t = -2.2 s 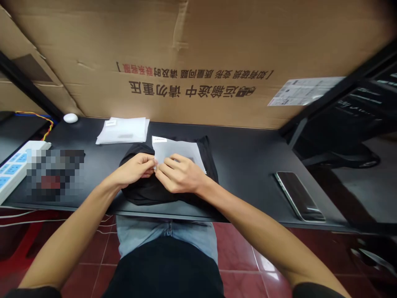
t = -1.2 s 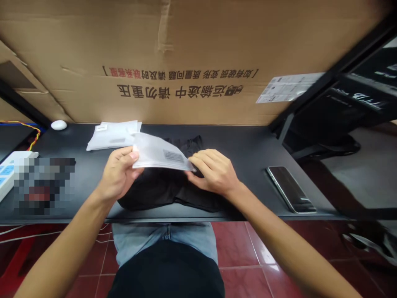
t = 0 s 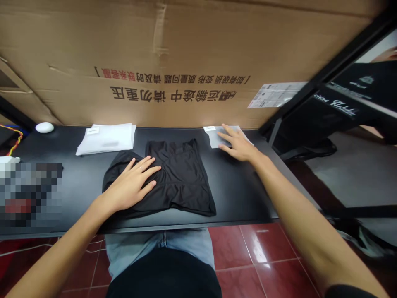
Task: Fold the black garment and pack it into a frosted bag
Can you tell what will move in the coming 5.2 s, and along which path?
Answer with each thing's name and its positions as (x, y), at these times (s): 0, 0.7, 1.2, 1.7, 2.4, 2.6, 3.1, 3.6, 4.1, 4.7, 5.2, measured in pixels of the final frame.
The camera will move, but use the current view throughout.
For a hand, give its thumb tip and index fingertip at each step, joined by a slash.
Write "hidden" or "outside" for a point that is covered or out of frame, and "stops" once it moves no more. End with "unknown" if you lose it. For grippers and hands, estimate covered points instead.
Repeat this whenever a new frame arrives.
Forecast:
black fabric garment: (163, 179) (163, 178) (166, 182) (167, 181) (163, 183) (163, 182) (160, 171) (158, 170) (155, 173) (181, 176) (171, 173)
left hand: (155, 180)/(161, 167) (151, 140)/(155, 138) (148, 173)/(155, 169) (154, 181)/(159, 161) (113, 206)/(121, 204) (114, 198)/(118, 196) (126, 151)/(122, 150) (114, 170)/(107, 166) (121, 162)/(110, 166) (180, 181)/(174, 172) (157, 169)/(142, 177)
right hand: (218, 145)/(214, 134) (194, 141)/(191, 139) (208, 170)/(201, 169) (193, 184)/(184, 163) (211, 206)/(206, 203) (215, 194)/(209, 193) (201, 154)/(203, 154) (181, 190)/(175, 167) (143, 207)/(142, 175) (191, 173)/(178, 165) (184, 182)/(172, 174)

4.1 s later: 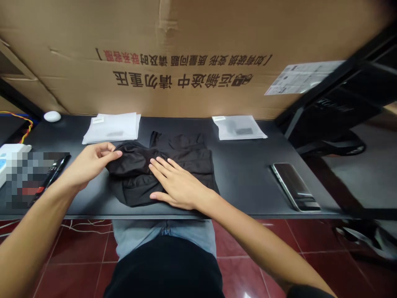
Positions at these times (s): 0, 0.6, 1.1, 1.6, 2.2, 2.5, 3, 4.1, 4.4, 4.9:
frosted plastic bag: (112, 128) (112, 128) (112, 128) (112, 128) (112, 128) (112, 128) (112, 128) (117, 126) (174, 151) (189, 157)
black fabric garment: (160, 164) (185, 167) (175, 165) (179, 159) (183, 167) (179, 167) (187, 171) (190, 166) (176, 196) (184, 191)
left hand: (126, 152)/(115, 156) (186, 172)/(179, 164) (162, 160)/(147, 167) (174, 152)/(161, 154) (183, 172)/(176, 166) (175, 156)/(160, 163) (187, 150)/(183, 151) (112, 132)/(110, 133) (154, 156)/(157, 162) (169, 161)/(181, 161)
right hand: (148, 197)/(147, 166) (197, 165)/(184, 156) (190, 174)/(177, 166) (164, 188)/(161, 176) (197, 168)/(185, 164) (200, 168)/(188, 167) (195, 175)/(189, 174) (200, 168)/(180, 161) (177, 205)/(163, 208) (195, 185)/(175, 183)

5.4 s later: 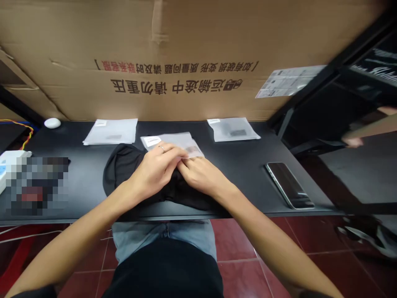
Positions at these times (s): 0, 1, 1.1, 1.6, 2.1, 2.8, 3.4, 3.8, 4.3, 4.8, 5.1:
frosted plastic bag: (172, 146) (180, 150) (179, 147) (176, 152) (171, 160) (175, 162) (155, 159) (152, 159) (202, 136) (229, 128) (228, 129)
black fabric garment: (177, 168) (179, 158) (179, 157) (175, 158) (171, 163) (176, 163) (156, 160) (153, 160) (202, 138) (229, 129) (229, 129)
left hand: (178, 156)/(189, 158) (165, 162)/(168, 164) (163, 161)/(166, 163) (153, 164)/(159, 163) (145, 165)/(136, 176) (159, 169)/(145, 178) (135, 155)/(122, 173) (119, 151)/(110, 175) (177, 171)/(174, 187) (151, 143)/(150, 149) (150, 138)/(150, 140)
right hand: (180, 166)/(170, 161) (176, 162)/(169, 155) (174, 160)/(164, 149) (171, 167)/(160, 158) (176, 186)/(178, 188) (155, 175)/(157, 178) (181, 170)/(180, 175) (196, 167)/(193, 171) (217, 139)/(205, 114) (238, 134)/(226, 119) (228, 137)/(226, 122)

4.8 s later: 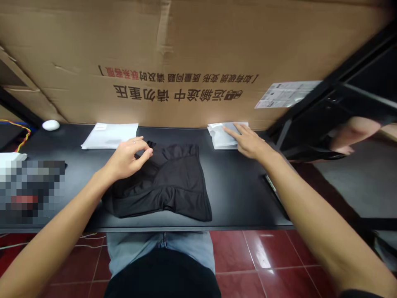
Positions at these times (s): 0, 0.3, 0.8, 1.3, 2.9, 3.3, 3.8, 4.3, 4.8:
black fabric garment: (161, 182) (161, 182) (158, 177) (156, 172) (158, 176) (155, 170) (156, 171) (149, 174) (174, 175)
left hand: (150, 150)/(150, 156) (150, 144)/(149, 146) (151, 146)/(149, 138) (148, 147)/(148, 144) (112, 179)/(112, 177) (121, 155)/(117, 150) (114, 166)/(108, 164) (107, 161)/(103, 162) (173, 167)/(163, 161)
right hand: (237, 142)/(225, 127) (227, 144)/(225, 130) (190, 146)/(191, 141) (196, 149)/(198, 148) (208, 169)/(210, 174) (201, 160)/(202, 155) (181, 194)/(174, 167) (150, 199)/(142, 173) (182, 172)/(172, 159)

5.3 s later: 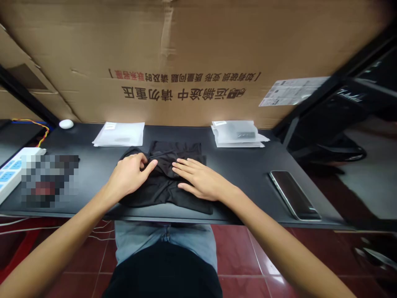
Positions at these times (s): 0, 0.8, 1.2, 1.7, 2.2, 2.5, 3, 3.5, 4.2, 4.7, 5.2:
frosted plastic bag: (120, 134) (120, 134) (120, 134) (120, 134) (120, 134) (120, 134) (125, 130) (181, 157) (175, 151) (180, 155) (173, 161)
black fabric garment: (169, 166) (180, 164) (176, 167) (176, 161) (178, 162) (189, 166) (191, 166) (174, 190) (176, 162) (180, 161) (174, 165)
left hand: (156, 161)/(148, 166) (175, 171)/(175, 169) (175, 172)/(169, 166) (178, 161)/(171, 149) (169, 151)/(168, 147) (120, 144)/(120, 135) (115, 136)/(115, 136) (161, 161)/(166, 163) (159, 158)/(163, 156) (166, 158)/(170, 161) (155, 164)/(149, 161)
right hand: (178, 184)/(170, 170) (188, 179)/(181, 178) (192, 176)/(178, 170) (191, 175)/(179, 169) (190, 169)/(177, 158) (203, 173)/(183, 160) (207, 170)/(183, 157) (178, 187)/(163, 187) (194, 163)/(180, 151) (191, 165)/(176, 153) (178, 181)/(170, 162)

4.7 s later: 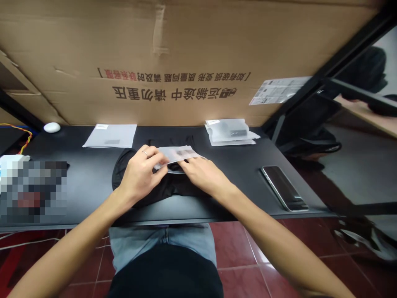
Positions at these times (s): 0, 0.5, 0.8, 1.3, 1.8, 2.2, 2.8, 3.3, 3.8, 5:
frosted plastic bag: (177, 156) (171, 163) (172, 163) (173, 164) (163, 161) (152, 155) (217, 116) (229, 129) stops
black fabric garment: (177, 161) (171, 166) (172, 165) (174, 165) (164, 162) (152, 157) (217, 117) (229, 130) hidden hidden
black fabric garment: (165, 185) (165, 185) (165, 185) (165, 185) (165, 185) (165, 185) (165, 185) (165, 185) (165, 185) (156, 172)
left hand: (163, 160)/(167, 163) (152, 166)/(145, 163) (151, 169)/(141, 183) (159, 167)/(149, 178) (149, 161)/(141, 174) (127, 149)/(118, 168) (165, 172)/(166, 168) (149, 175)/(156, 158) (144, 156)/(145, 144) (142, 174)/(151, 165)
right hand: (187, 165)/(172, 154) (176, 183)/(167, 163) (163, 183)/(160, 158) (157, 181)/(155, 177) (166, 173)/(164, 175) (192, 166)/(187, 166) (234, 129)/(217, 107) (224, 138)/(221, 126) (219, 135)/(215, 124) (194, 175)/(191, 170)

